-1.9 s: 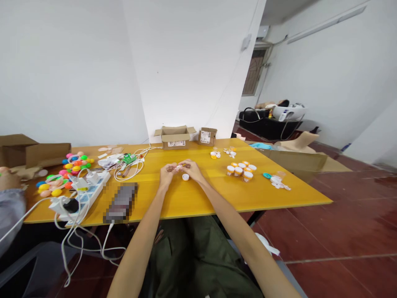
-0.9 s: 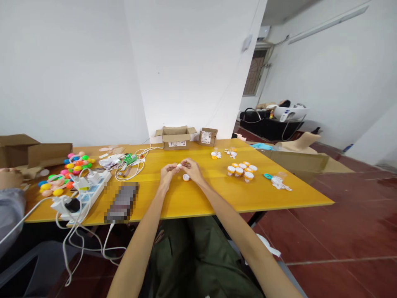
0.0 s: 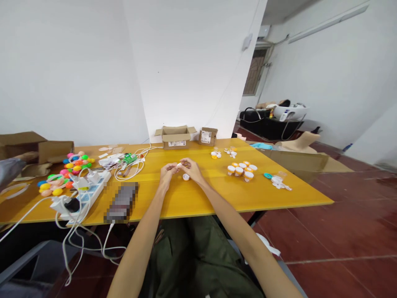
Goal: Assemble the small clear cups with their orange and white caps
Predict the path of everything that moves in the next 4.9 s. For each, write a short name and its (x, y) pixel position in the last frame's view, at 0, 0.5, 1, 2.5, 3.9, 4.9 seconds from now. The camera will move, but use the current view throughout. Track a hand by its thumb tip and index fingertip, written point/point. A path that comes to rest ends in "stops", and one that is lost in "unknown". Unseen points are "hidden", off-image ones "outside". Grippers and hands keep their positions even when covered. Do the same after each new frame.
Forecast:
left hand: (180, 167)/(176, 167) (180, 167)/(176, 167) (180, 167)/(176, 167) (182, 167)/(176, 167) (179, 167)/(177, 166) (187, 179)/(184, 176)

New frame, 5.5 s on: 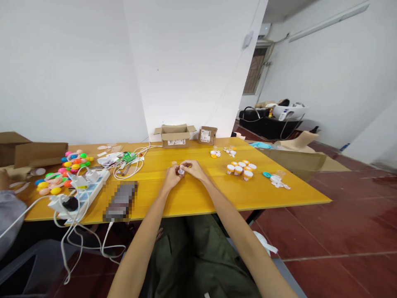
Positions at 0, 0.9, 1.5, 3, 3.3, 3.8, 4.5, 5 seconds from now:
left hand: (183, 175)/(183, 171) (180, 167)/(180, 168) (179, 167)/(178, 167) (184, 175)/(180, 172) stops

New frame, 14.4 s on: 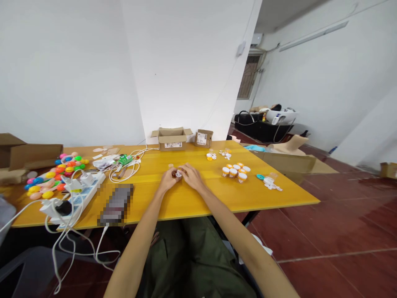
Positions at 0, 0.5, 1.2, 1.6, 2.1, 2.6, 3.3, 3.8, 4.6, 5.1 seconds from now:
left hand: (181, 178)/(180, 174) (181, 179)/(181, 175) (181, 179)/(181, 175) (181, 179)/(181, 175) (181, 180)/(181, 175) (181, 180)/(181, 175) (180, 179)/(180, 174) (181, 180)/(180, 173) (183, 176)/(180, 173) (181, 171)/(179, 166)
right hand: (178, 171)/(175, 171) (177, 173)/(176, 174) (176, 172)/(178, 176) (176, 172)/(178, 175) (177, 171)/(180, 176) (178, 171)/(180, 177) (177, 172)/(175, 174) (176, 172)/(179, 174) (181, 165)/(182, 172) (178, 168)/(181, 169)

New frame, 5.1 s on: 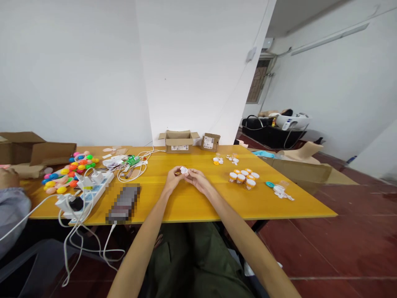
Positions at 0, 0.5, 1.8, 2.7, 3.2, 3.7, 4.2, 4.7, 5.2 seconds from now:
left hand: (187, 174)/(186, 169) (189, 175)/(187, 170) (187, 176)/(185, 169) (188, 175)/(185, 169) (186, 174)/(183, 165) (178, 175)/(180, 165) (180, 167)/(176, 167) (183, 168)/(179, 168) (183, 169)/(179, 169)

